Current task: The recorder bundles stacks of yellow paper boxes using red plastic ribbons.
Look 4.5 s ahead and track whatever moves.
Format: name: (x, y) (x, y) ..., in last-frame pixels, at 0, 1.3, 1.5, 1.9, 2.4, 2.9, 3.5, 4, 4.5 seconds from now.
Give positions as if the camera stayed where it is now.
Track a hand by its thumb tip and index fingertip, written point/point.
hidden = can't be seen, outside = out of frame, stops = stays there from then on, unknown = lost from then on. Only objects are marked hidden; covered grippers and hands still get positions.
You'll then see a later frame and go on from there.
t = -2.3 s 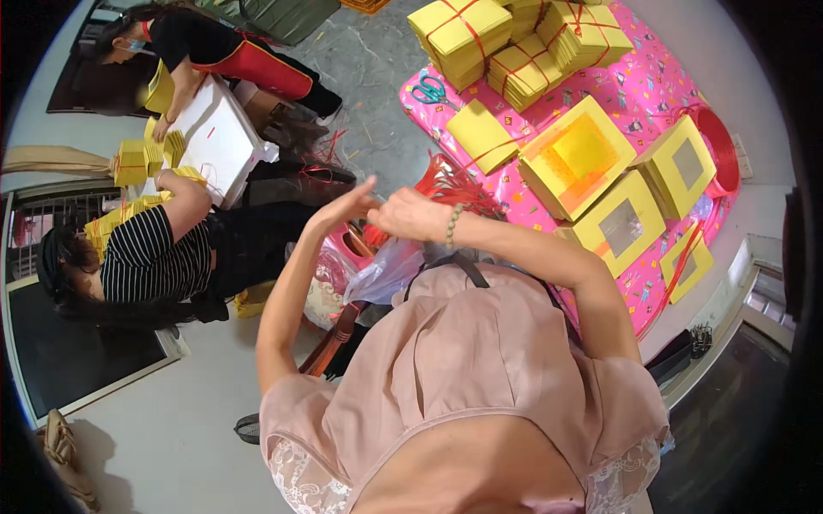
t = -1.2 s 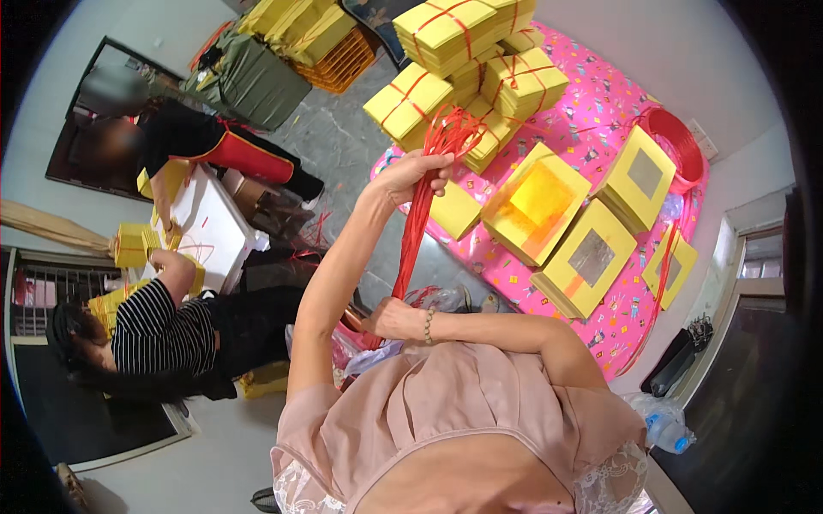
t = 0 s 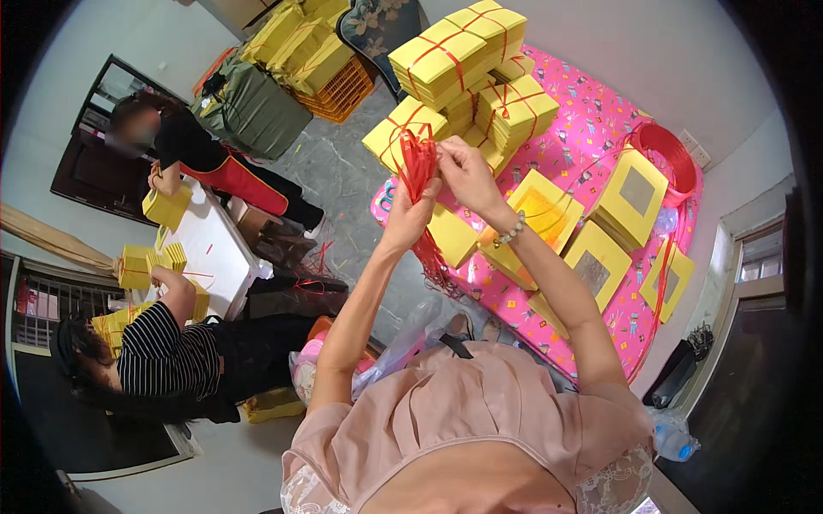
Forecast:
bunch of red plastic ribbon loops: (419, 180) (306, 313) (290, 328) (317, 310) (301, 332) (373, 331) (394, 349) (422, 331) (400, 347)
left hand: (436, 181)/(437, 176) (142, 319)/(152, 335) (170, 308)/(177, 311) (217, 250)/(228, 274) (163, 302)/(172, 308) (435, 319)/(404, 182) (487, 250)/(479, 253) (417, 317)/(422, 356) (433, 306)/(438, 311)
right hand: (438, 152)/(431, 158) (446, 288)/(438, 255) (451, 306)/(438, 292) (339, 340)/(321, 284) (417, 327)/(415, 324) (415, 338)/(419, 334) (405, 351)/(403, 343) (382, 371)/(386, 366) (361, 414)/(365, 408)

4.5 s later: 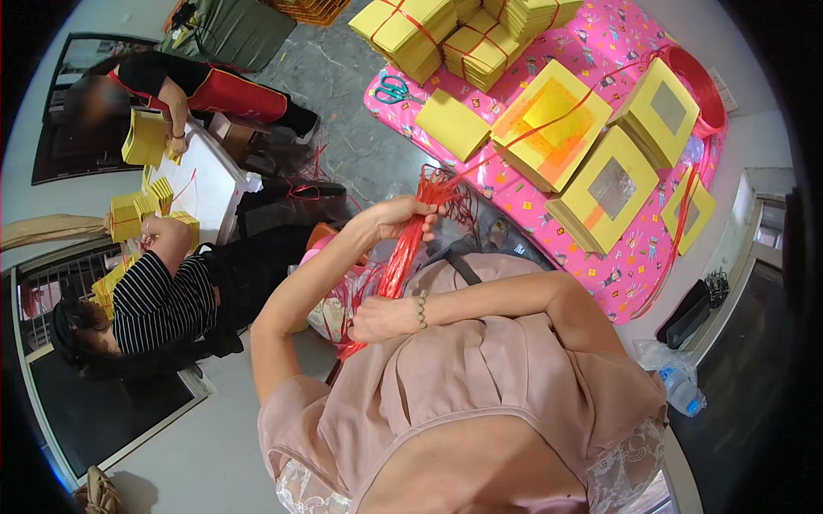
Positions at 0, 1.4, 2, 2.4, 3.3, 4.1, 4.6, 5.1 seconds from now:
bunch of red plastic ribbon loops: (404, 254) (390, 168) (365, 165) (336, 160) (354, 74) (337, 149) (329, 177) (278, 195)
left hand: (438, 206)/(445, 211) (328, 249)/(385, 231) (387, 103)/(392, 104) (345, 79)/(354, 95) (396, 85)/(391, 55) (202, 138)/(223, 126) (233, 158)/(249, 155) (197, 182)/(213, 180)
right hand: (365, 335)/(368, 328) (377, 174)/(380, 196) (374, 227)/(382, 243) (393, 200)/(394, 163) (352, 32)/(329, 33) outside outside (659, 84)/(658, 82)

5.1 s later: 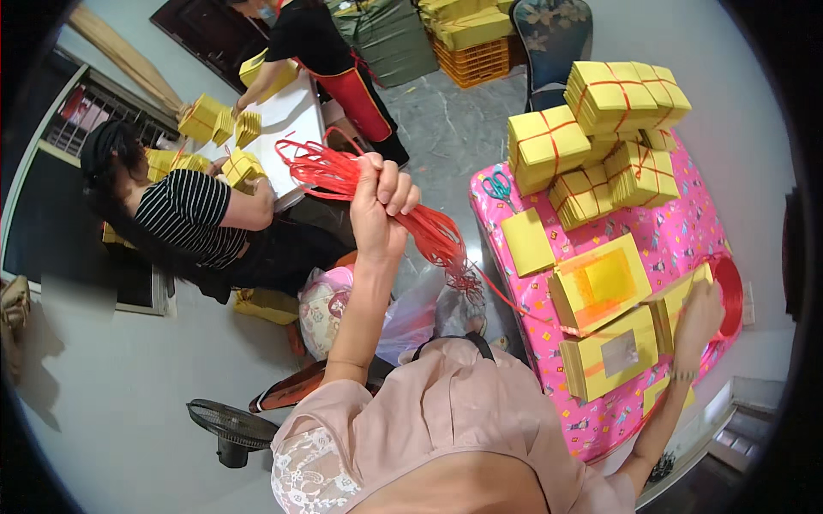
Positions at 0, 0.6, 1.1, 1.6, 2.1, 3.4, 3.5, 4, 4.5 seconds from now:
bunch of red plastic ribbon loops: (418, 221) (451, 245) (363, 274) (470, 285) (453, 281) (471, 247) (474, 250) (491, 211) (478, 242)
left hand: (360, 158)/(378, 170) (397, 167)/(421, 180) (154, 218)/(162, 225) (436, 265)/(435, 242) (509, 269)/(508, 276) (403, 315)/(411, 305) (405, 315)/(411, 300) (498, 225)/(513, 216) (490, 178)/(487, 197)
right hand: (697, 292)/(697, 291) (476, 298)/(494, 226) (487, 306)/(485, 301) (431, 302)/(438, 301) (377, 325)/(381, 323) (538, 164)/(530, 182) (543, 161)/(541, 195) (463, 219)/(479, 248) (516, 226)/(537, 205)

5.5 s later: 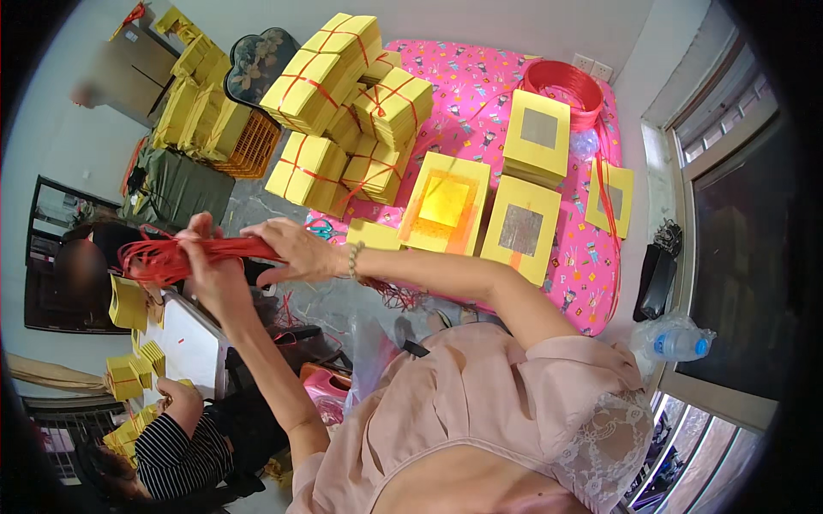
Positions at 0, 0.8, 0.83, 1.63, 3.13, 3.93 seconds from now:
bunch of red plastic ribbon loops: (234, 248) (293, 329) (298, 337) (337, 328) (325, 257) (321, 290)
left hand: (188, 240)/(199, 236) (228, 424)/(231, 423) (244, 412)/(246, 409) (350, 289)/(364, 291) (345, 348)/(335, 322) (297, 238)/(299, 247)
right hand: (259, 283)/(247, 232) (328, 218)/(326, 213) (321, 235)/(321, 227) (328, 394)/(327, 386) (308, 263)/(315, 278) (326, 300)/(326, 290)

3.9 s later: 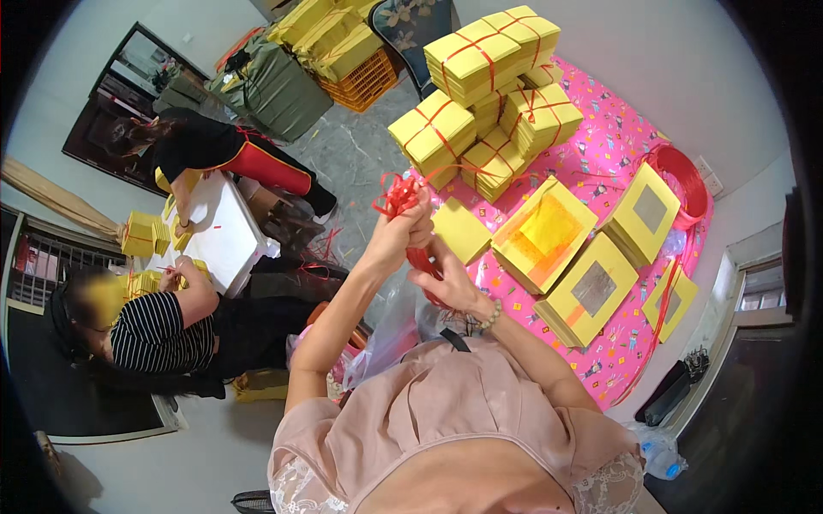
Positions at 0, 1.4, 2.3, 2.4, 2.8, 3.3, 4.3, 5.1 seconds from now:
bunch of red plastic ribbon loops: (419, 254) (333, 246) (415, 297) (410, 304) (395, 318) (389, 282) (407, 239) (456, 230)
left hand: (429, 196)/(425, 204) (161, 242)/(185, 268) (380, 287)/(377, 268) (399, 296)/(401, 312) (438, 275)/(443, 283) (388, 286)/(388, 296) (369, 239)/(416, 250) (486, 162)/(481, 180)
right hand: (415, 264)/(417, 255) (395, 243)/(389, 227) (357, 329)/(374, 327) (356, 336)/(363, 335) (341, 391)/(347, 388) (391, 283)/(379, 291) (393, 250)/(405, 272) (438, 262)/(433, 270)

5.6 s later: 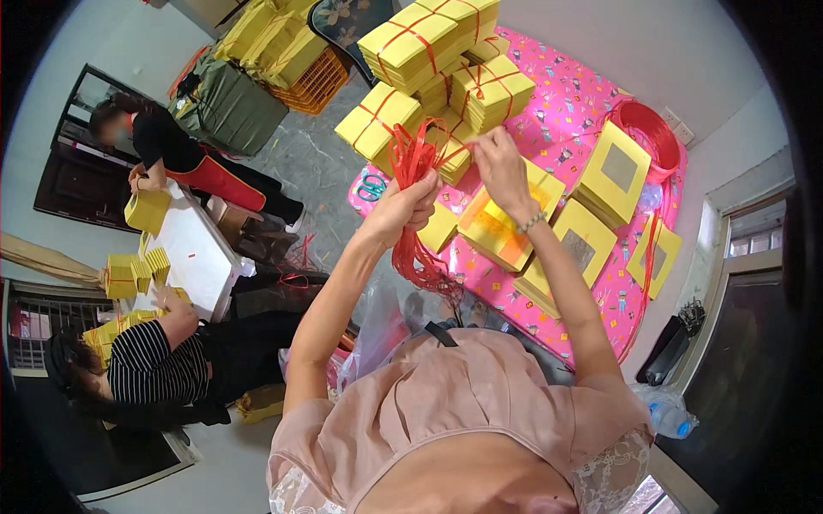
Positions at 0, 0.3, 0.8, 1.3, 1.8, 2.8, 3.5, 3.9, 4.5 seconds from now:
bunch of red plastic ribbon loops: (408, 238) (434, 223) (450, 209) (439, 220) (440, 220) (355, 248) (395, 281) (374, 274) (376, 281)
left hand: (435, 170)/(437, 187) (463, 166)/(457, 169) (456, 141)/(461, 149) (461, 155)/(463, 158) (457, 154)/(456, 162) (162, 327)/(162, 310) (418, 259)/(429, 270) (382, 274)/(386, 284) (358, 357)/(363, 366)
right hand: (476, 148)/(474, 146) (467, 103)/(464, 101) (462, 129)/(461, 111) (455, 153)/(453, 146) (450, 125)/(450, 109) (447, 149)/(446, 138) (352, 330)/(358, 327) (373, 351)/(366, 334) (387, 189)/(379, 194)

